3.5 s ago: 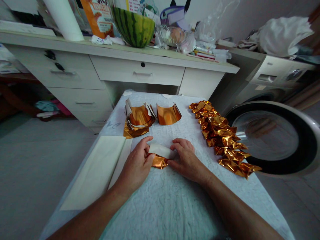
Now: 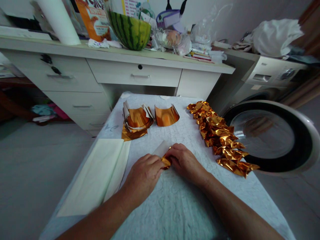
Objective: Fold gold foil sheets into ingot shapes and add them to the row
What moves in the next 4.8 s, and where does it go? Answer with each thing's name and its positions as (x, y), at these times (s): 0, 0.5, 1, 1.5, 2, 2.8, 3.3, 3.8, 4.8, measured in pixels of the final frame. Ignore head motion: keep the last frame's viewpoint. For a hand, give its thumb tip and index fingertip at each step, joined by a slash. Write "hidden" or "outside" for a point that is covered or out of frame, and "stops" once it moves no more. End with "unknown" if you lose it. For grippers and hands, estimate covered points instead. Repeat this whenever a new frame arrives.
left hand: (161, 169)/(166, 170) (157, 168)/(158, 169) (156, 165)/(157, 169) (157, 166)/(156, 168) (155, 163)/(156, 168) (155, 163)/(155, 167) (155, 163)/(155, 167) (153, 164)/(156, 165) (155, 164)/(157, 165)
right hand: (172, 157)/(165, 161) (166, 168)/(165, 167) (165, 162)/(166, 167) (166, 161)/(168, 165) (166, 161)/(168, 165) (167, 161)/(167, 164) (167, 161)/(167, 164) (167, 160)/(165, 161) (161, 162)/(162, 160)

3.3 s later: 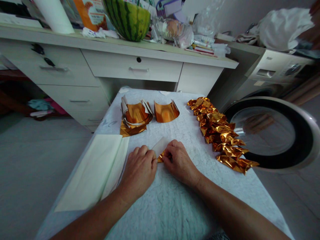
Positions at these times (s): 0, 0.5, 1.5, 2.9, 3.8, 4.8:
left hand: (154, 159)/(154, 163) (152, 160)/(155, 161) (154, 160)/(157, 161) (156, 160)/(157, 161) (157, 158)/(155, 143) (153, 146)/(151, 152)
right hand: (166, 157)/(167, 160) (166, 157)/(164, 158) (161, 159)/(161, 156) (173, 158)/(169, 147) (170, 148)/(170, 142) (168, 150)/(168, 145)

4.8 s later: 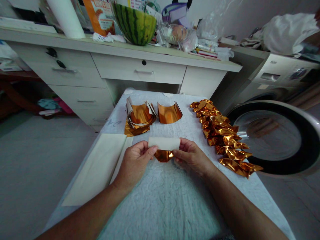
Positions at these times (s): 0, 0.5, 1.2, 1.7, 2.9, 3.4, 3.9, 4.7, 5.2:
gold foil sheet with white backing: (164, 148) (164, 144) (164, 144) (160, 148) (162, 152) stops
left hand: (156, 147)/(154, 153) (154, 144)/(150, 139) (162, 153)/(159, 138) (154, 151)/(158, 137) (155, 153)/(163, 149) (155, 160)/(164, 152) (155, 161)/(157, 165) stops
right hand: (172, 151)/(171, 146) (170, 148)/(170, 146) (166, 153)/(170, 145) (175, 162)/(168, 141) (163, 167)/(162, 170) (163, 163)/(163, 165) (162, 162)/(162, 163) (163, 161)/(163, 162) (165, 161)/(163, 164)

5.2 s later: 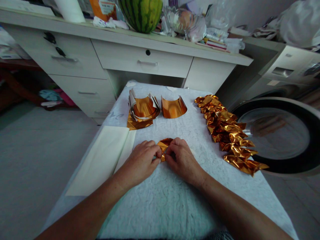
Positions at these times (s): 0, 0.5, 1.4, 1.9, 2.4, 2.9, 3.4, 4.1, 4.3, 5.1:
left hand: (158, 158)/(159, 159) (160, 158)/(160, 160) (159, 157)/(161, 158) (158, 157)/(161, 158) (158, 158)/(161, 158) (159, 158)/(162, 159) (158, 154)/(156, 147) (156, 148)/(155, 138) (153, 143)/(154, 139) (152, 140)/(154, 129)
right hand: (168, 156)/(166, 158) (168, 155)/(167, 158) (169, 155)/(167, 155) (166, 156)/(167, 156) (171, 156)/(173, 149) (175, 143)/(168, 138) (170, 145)/(168, 142) (174, 145)/(172, 144) (174, 147)/(172, 145) (172, 155)/(170, 157)

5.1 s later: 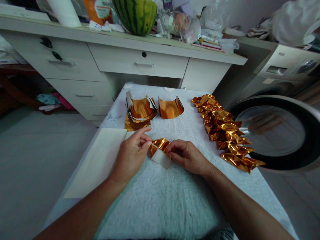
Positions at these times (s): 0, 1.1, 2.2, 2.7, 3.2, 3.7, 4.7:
left hand: (149, 141)/(151, 129) (155, 150)/(163, 149) (158, 166)/(163, 158) (160, 164)/(162, 158) (161, 165)/(160, 162) (161, 162)/(161, 165) (161, 158)/(162, 162)
right hand: (170, 155)/(168, 157) (174, 163)/(168, 159) (167, 168)/(163, 161) (173, 166)/(167, 162) (170, 161)/(168, 163) (174, 164)/(170, 161) (170, 158)/(168, 155)

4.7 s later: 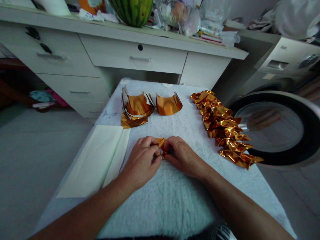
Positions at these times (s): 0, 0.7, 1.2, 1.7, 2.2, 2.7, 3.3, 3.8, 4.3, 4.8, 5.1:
right hand: (168, 155)/(166, 152) (169, 155)/(165, 152) (172, 153)/(166, 153) (174, 154)/(166, 153) (170, 159)/(170, 161) (168, 155)/(168, 157) (167, 154)/(167, 155) (170, 155)/(165, 153) (170, 155)/(164, 153) stops

